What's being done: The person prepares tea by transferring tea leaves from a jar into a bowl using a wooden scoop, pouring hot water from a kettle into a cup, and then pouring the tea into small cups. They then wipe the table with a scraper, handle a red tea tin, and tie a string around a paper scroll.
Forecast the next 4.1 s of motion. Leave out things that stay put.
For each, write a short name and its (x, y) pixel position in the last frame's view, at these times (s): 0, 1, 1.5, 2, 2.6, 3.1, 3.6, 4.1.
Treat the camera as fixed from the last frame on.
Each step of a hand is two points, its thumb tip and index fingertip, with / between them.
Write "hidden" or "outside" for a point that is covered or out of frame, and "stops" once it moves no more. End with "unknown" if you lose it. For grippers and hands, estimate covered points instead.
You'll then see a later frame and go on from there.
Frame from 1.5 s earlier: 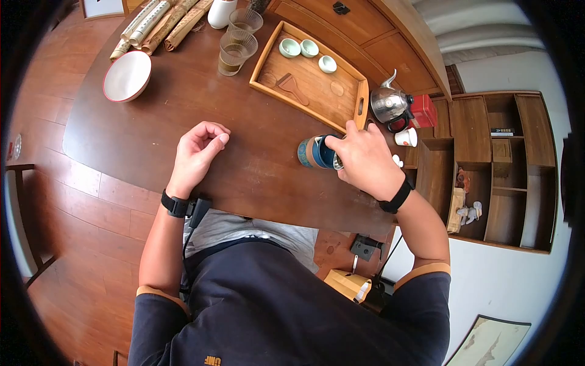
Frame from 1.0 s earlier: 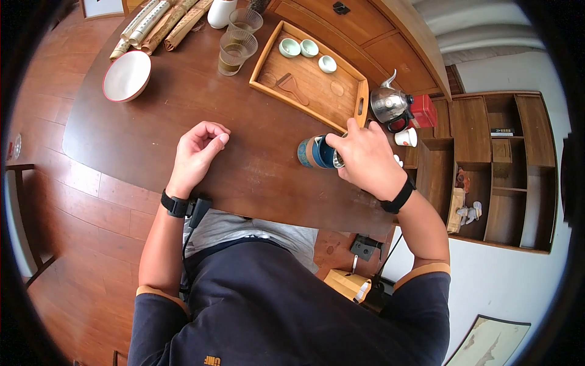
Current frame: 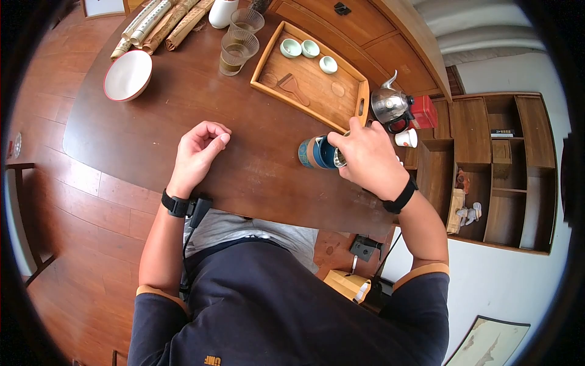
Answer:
patterned lidded tea bowl (gaiwan): (342, 155) (370, 159) (404, 141) (391, 136) stops
right hand: (348, 161)/(339, 145) (368, 174)/(388, 159) (399, 146)/(414, 145) (388, 143)/(401, 140) (396, 143)/(401, 142) (399, 143)/(401, 142) (384, 157)/(395, 153) (363, 177)/(380, 162)

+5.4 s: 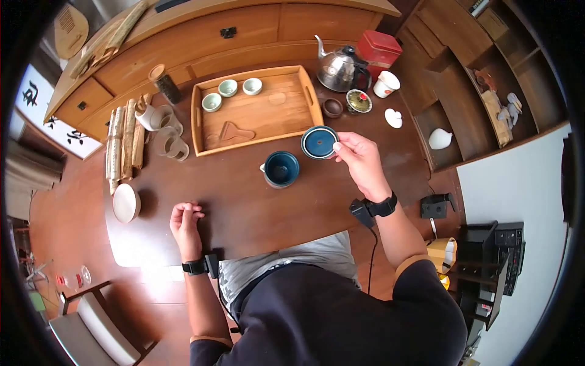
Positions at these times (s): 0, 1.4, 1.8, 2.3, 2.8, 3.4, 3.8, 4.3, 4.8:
blue teapot lid with red knob: (319, 142) (278, 167) stops
right hand: (335, 145)/(328, 138) (290, 194)/(289, 159) (276, 187)/(279, 147) (275, 183)/(279, 150) (273, 184)/(278, 152) (273, 191)/(285, 159) (276, 188)/(285, 161) stops

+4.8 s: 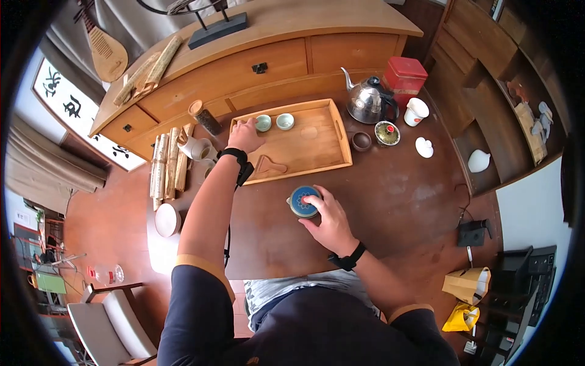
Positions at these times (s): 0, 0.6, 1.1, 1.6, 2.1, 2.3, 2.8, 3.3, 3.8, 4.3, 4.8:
small pale green teacup: (243, 128) (270, 140) (275, 137) (275, 137) (275, 137) (275, 137) (279, 142) stops
small pale green teacup: (262, 123) (262, 123) (262, 123) hidden hidden hidden hidden hidden (271, 131) stops
left hand: (262, 141)/(254, 121) (274, 147)/(265, 123) (280, 148)/(275, 117) (267, 152)/(289, 116) (269, 152)/(289, 116) (271, 153)/(286, 121) (281, 155)/(281, 132) (280, 155)/(282, 121) (275, 155)/(278, 122) (277, 151)/(271, 123) (222, 217)/(222, 211)

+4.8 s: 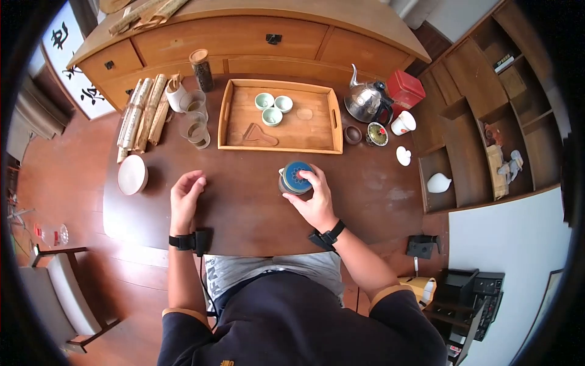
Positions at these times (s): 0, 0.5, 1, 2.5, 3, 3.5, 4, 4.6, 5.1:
blue ceramic teapot: (295, 181) (316, 126) (288, 96) (273, 94) (276, 88) (284, 90) (291, 99) stops
blue teapot lid with red knob: (298, 176) (319, 114) (283, 84) (268, 91) (270, 81) (280, 80) (286, 95) (284, 98) (289, 97)
left hand: (202, 180)/(203, 173) (186, 181)/(188, 175) (181, 180)/(183, 174) (178, 180)/(181, 178) stops
right hand: (288, 195)/(302, 172) (311, 135)/(324, 104) (286, 102)/(279, 76) (279, 102)/(262, 83) (276, 98)/(268, 73) (283, 98)/(278, 71) (295, 109)/(283, 87) (295, 109)/(280, 90) (300, 109)/(284, 89)

